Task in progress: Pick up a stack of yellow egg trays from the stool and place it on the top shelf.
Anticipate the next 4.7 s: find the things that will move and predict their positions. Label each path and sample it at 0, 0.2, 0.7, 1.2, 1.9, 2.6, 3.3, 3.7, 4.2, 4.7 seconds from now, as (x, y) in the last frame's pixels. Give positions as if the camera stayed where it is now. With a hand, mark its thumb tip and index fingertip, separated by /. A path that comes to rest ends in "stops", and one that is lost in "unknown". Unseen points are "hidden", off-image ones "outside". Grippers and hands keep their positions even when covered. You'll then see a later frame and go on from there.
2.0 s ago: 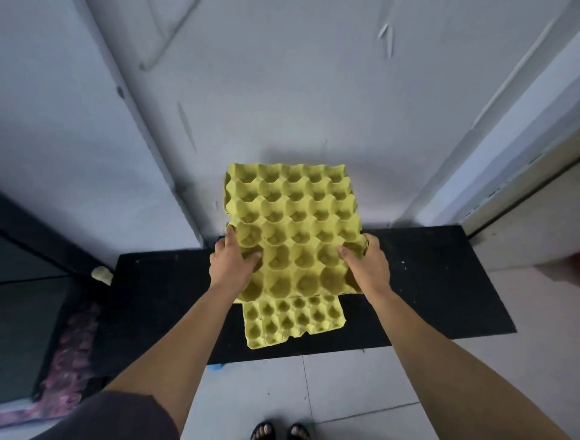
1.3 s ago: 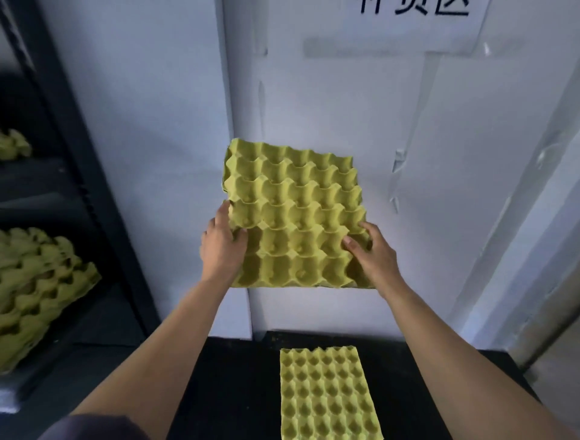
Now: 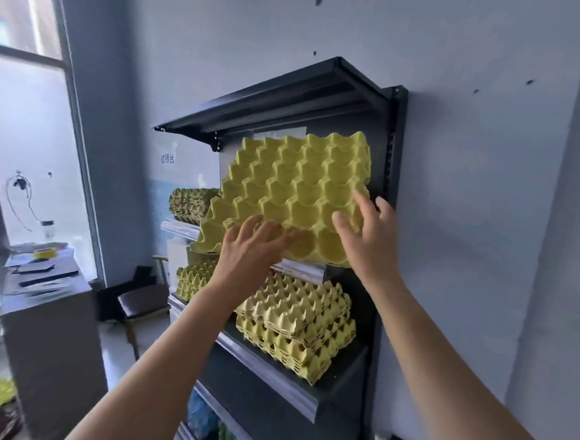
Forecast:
yellow egg tray: (290, 195) (282, 179) (289, 157) (316, 178) (296, 177) stops
left hand: (270, 266)/(302, 225) (257, 222)/(274, 193) (255, 177)/(265, 161) (258, 176)/(270, 159) (301, 186)/(307, 184) (538, 363)/(550, 359) outside outside outside outside
right hand: (338, 208)/(352, 186) (275, 231)/(281, 197) (281, 182)/(280, 171) (282, 171)/(284, 165) (324, 183)/(331, 177) outside outside outside outside outside

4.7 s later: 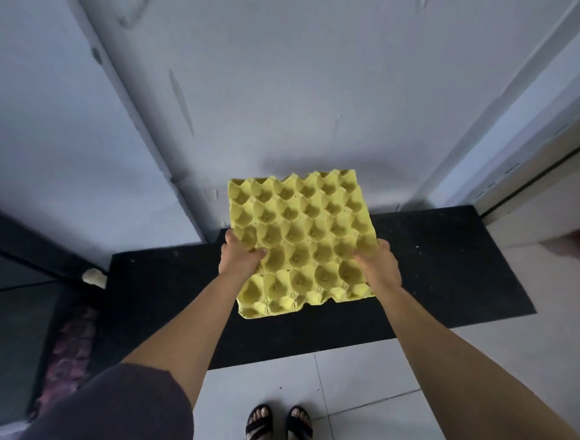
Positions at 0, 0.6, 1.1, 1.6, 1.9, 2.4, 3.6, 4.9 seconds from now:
yellow egg tray: (301, 242) (278, 33) hidden hidden hidden hidden hidden hidden
left hand: (267, 246)/(234, 230) (172, 6)/outside unknown
right hand: (354, 249)/(374, 244) (377, 80)/(439, 40) outside unknown

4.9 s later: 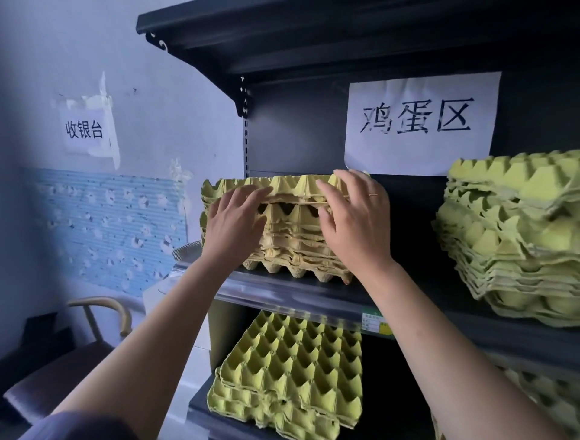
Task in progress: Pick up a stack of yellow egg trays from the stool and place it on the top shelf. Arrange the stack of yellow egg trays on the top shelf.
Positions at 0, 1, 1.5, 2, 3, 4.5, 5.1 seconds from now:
yellow egg tray: (290, 189) (271, 193) (277, 195) (277, 196) (259, 189) (263, 176) (268, 191)
stack of yellow egg trays: (292, 238) (292, 238) (292, 238) (292, 238) (257, 230) (264, 226) (269, 230)
left hand: (262, 214)/(267, 182) (251, 221)/(237, 186) (268, 252)/(272, 192) (249, 263)/(265, 202) (204, 203)/(200, 174) (208, 188)/(215, 203) (262, 212)/(241, 212)
right hand: (326, 206)/(326, 180) (266, 222)/(276, 179) (288, 258)/(293, 194) (289, 259)/(285, 199) (241, 245)/(235, 178) (270, 254)/(257, 197) (325, 232)/(310, 201)

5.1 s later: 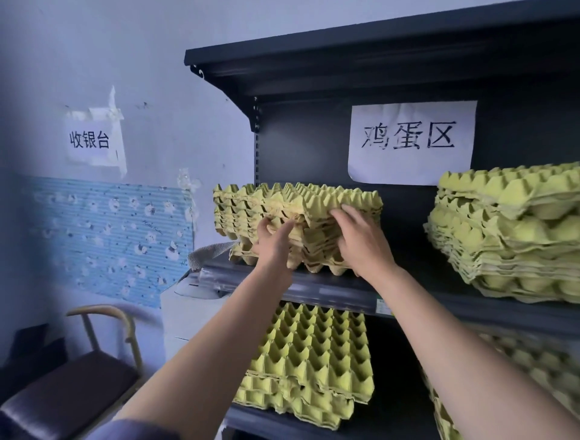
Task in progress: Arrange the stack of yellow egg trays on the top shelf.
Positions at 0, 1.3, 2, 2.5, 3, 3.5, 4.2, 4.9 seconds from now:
yellow egg tray: (517, 186) (517, 186) (517, 186) (517, 186) (517, 186) (517, 186) outside outside
yellow egg tray: (297, 198) (305, 196) (317, 188) (306, 207) (306, 208) (306, 210) (293, 206) (293, 206)
stack of yellow egg trays: (297, 231) (292, 228) (311, 222) (304, 242) (306, 243) (304, 246) (290, 240) (290, 240)
left hand: (296, 215)/(272, 216) (235, 198)/(227, 207) (255, 207)/(224, 206) (259, 224)/(227, 219) (297, 234)/(293, 192) (312, 220)/(314, 198) (544, 216)/(541, 174) (517, 205)/(530, 169)
right hand: (345, 232)/(331, 207) (284, 209)/(326, 196) (331, 200)/(359, 184) (336, 221)/(357, 208) (316, 229)/(335, 212) (325, 226)/(336, 203) outside outside

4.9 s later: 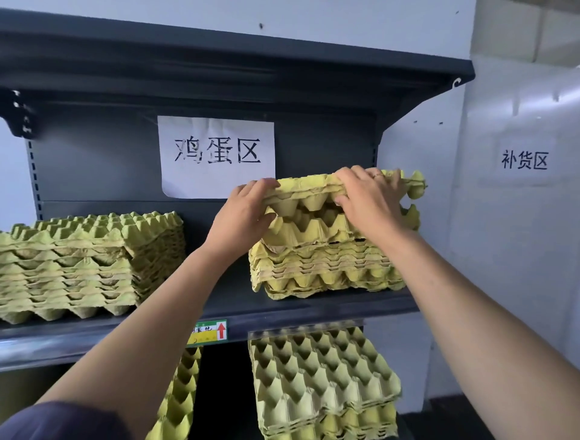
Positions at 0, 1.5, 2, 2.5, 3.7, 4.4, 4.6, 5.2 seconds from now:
yellow egg tray: (340, 188) (340, 201) (355, 184) (354, 209) (339, 213) (338, 214) (350, 192) (340, 182)
stack of yellow egg trays: (331, 252) (331, 252) (331, 252) (331, 252) (320, 258) (324, 252) (329, 247) (320, 245)
left hand: (273, 215)/(277, 183) (359, 214)/(355, 168) (334, 205)/(342, 164) (333, 253)/(336, 197) (289, 225)/(291, 194) (255, 250)/(264, 199) (257, 228)/(273, 181) (306, 229)/(309, 195)
right hand: (337, 196)/(342, 180) (365, 216)/(364, 182) (382, 204)/(378, 177) (368, 245)/(369, 189) (355, 240)/(344, 191) (304, 262)/(308, 228) (314, 243)/(316, 206) (379, 232)/(375, 200)

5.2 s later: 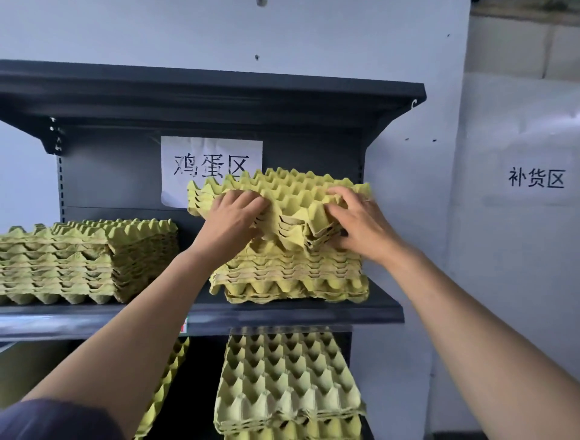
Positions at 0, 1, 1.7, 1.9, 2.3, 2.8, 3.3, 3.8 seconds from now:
yellow egg tray: (283, 193) (280, 213) (290, 225) (291, 226) (289, 226) (286, 226) (287, 220) (286, 225)
left hand: (258, 235)/(260, 205) (247, 226)/(253, 194) (282, 269)/(272, 213) (283, 269)/(274, 216) (252, 249)/(250, 221) (237, 251)/(233, 255) (239, 229)/(237, 240) (237, 239)/(238, 252)
right hand: (329, 242)/(326, 212) (307, 226)/(305, 202) (306, 267)/(320, 214) (309, 273)/(323, 217) (308, 274)/(304, 232) (274, 283)/(277, 221) (277, 266)/(283, 208) (281, 281)/(285, 224)

